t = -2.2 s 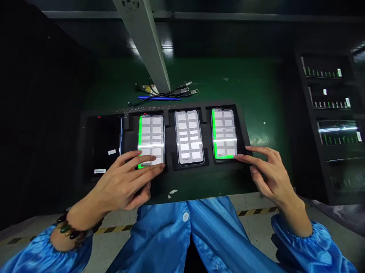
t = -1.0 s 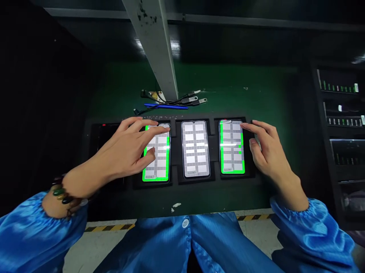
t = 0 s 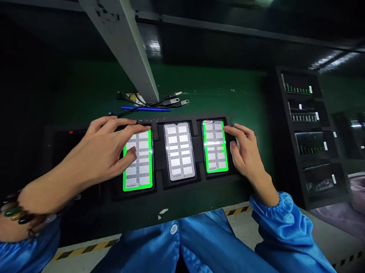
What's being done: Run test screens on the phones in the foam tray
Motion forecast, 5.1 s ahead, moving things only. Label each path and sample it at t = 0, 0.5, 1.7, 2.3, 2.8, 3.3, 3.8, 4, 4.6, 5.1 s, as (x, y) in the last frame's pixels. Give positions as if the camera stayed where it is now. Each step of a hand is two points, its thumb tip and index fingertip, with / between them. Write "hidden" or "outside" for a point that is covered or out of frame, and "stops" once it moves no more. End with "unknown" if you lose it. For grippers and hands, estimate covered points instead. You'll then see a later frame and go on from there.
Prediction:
left hand: (134, 147)/(145, 128) (120, 149)/(130, 131) (125, 158)/(137, 139) (122, 178)/(140, 159) (123, 187)/(139, 168) (121, 209)/(137, 195) (113, 198)/(126, 181) (133, 194)/(147, 181) (107, 199)/(121, 184) (111, 193)/(124, 178)
right hand: (233, 146)/(223, 131) (212, 137)/(200, 124) (221, 141)/(211, 129) (224, 145)/(214, 133) (225, 158)/(215, 146) (230, 182)/(218, 173) (221, 176)/(206, 164) (231, 174)/(220, 163) (229, 171)/(217, 160) (224, 173)/(211, 162)

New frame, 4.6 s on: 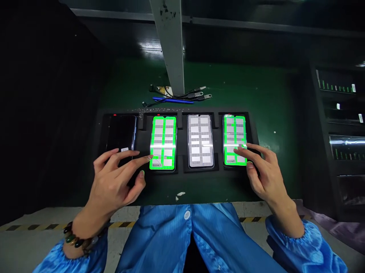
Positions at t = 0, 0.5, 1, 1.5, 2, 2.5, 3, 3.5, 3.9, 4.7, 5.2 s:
left hand: (140, 170)/(151, 159) (144, 165)/(154, 155) (155, 170)/(169, 162) (159, 160)/(165, 149) (146, 156)/(149, 145) (159, 155)/(164, 144) (168, 157)/(175, 144) (168, 151)/(173, 138) (153, 149)/(156, 136) (170, 139)/(171, 127) (110, 143)/(98, 128)
right hand: (249, 165)/(238, 152) (244, 166)/(232, 153) (257, 161)/(245, 151) (243, 156)/(232, 144) (258, 154)/(248, 142) (249, 148)/(239, 136) (245, 147)/(233, 136) (237, 143)/(228, 130) (255, 140)/(245, 129) (252, 129)/(242, 120) (256, 141)/(257, 123)

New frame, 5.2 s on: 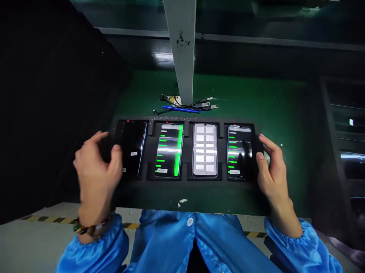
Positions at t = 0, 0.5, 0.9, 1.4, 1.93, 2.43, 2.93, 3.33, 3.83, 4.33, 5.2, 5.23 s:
black foam tray of four phones: (188, 151) (195, 149) stops
left hand: (122, 147)/(112, 133) (113, 142)/(113, 133) (111, 141)/(113, 133) (111, 142)/(112, 132) (111, 141)/(112, 132) (113, 142)/(112, 132) (111, 141)/(112, 133) (110, 141)/(111, 133) (110, 143)/(111, 132) (111, 144)/(111, 134) stops
right hand: (260, 153)/(262, 135) (215, 138)/(206, 127) (208, 145)/(196, 134) (219, 181)/(198, 167) (236, 182)/(222, 165) (227, 163)/(218, 144) (223, 139)/(213, 121) (206, 139)/(195, 123) (216, 143)/(206, 128) (229, 178)/(212, 163) (209, 142)/(198, 130) (210, 142)/(199, 130)

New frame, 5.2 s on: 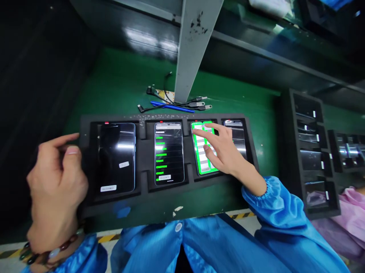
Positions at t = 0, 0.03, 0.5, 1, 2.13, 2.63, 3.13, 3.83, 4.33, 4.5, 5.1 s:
blue pen: (173, 108) (173, 108) (173, 108) (173, 108) (173, 108) (173, 108) (173, 108) (167, 107) (180, 106) (212, 124) (199, 221)
blue pen cap: hidden hidden hidden hidden hidden hidden hidden (156, 105) (171, 106) (189, 116) (190, 223)
right hand: (207, 146)/(195, 133) (207, 146)/(195, 133) (214, 145)/(202, 129) (224, 154)/(212, 139) (225, 170)/(217, 150) (222, 178)/(212, 161) (221, 167)/(213, 150) (178, 106)/(181, 107) (201, 102)/(198, 112) (215, 130)/(217, 135) (197, 225)/(192, 221)

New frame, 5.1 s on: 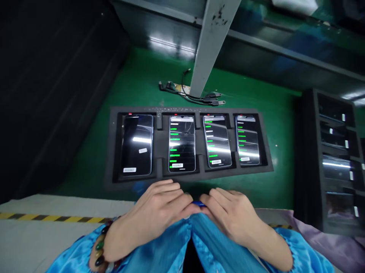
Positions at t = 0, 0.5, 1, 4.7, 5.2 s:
blue pen: (204, 205) (252, 172) (215, 182) (282, 174) (283, 174)
blue pen cap: (196, 203) (106, 143) (111, 145) hidden hidden
left hand: (197, 207)/(190, 205) (94, 136)/(110, 147) (100, 137)/(113, 153) unknown
right hand: (201, 207)/(197, 204) (260, 168)/(239, 158) (194, 163)/(206, 179) (263, 156)/(273, 173) (264, 157)/(274, 173)

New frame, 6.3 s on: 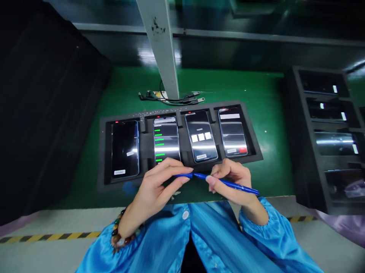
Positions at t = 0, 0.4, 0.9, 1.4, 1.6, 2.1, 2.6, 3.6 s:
blue pen: (226, 184) (230, 190) (261, 122) stops
blue pen cap: (184, 176) (200, 188) (263, 117) stops
left hand: (186, 177)/(194, 170) (211, 190)/(218, 182) (116, 139)/(110, 124) (111, 133)/(105, 118) (111, 131)/(106, 116) (111, 132)/(108, 119) (110, 131)/(109, 121) (142, 161)/(154, 153)
right hand: (205, 179)/(219, 184) (209, 193)/(221, 195) (276, 135)/(263, 124) (238, 137)/(230, 125) (246, 123)/(241, 109) (203, 99)/(206, 89) (218, 158)/(203, 148) (218, 151)/(207, 139)

